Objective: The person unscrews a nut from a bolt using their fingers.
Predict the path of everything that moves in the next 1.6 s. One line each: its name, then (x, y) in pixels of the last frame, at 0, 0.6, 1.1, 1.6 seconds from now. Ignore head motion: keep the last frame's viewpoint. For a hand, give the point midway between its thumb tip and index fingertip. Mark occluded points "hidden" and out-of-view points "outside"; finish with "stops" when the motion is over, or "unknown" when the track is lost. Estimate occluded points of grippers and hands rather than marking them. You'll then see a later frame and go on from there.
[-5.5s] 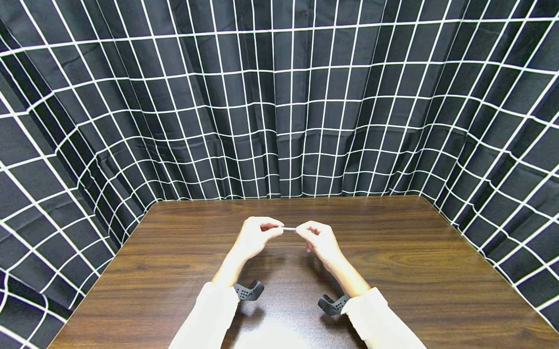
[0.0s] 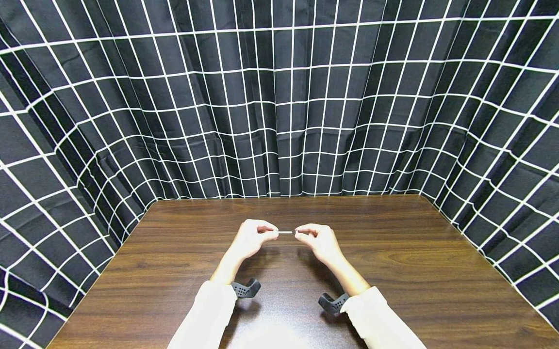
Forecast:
silver metal bolt: (283, 233) (279, 245) (276, 248) (276, 249)
small metal nut: (296, 233) (299, 245) (300, 249) (301, 250)
left hand: (283, 234) (279, 245) (277, 248) (277, 249)
right hand: (302, 234) (303, 245) (305, 250) (305, 252)

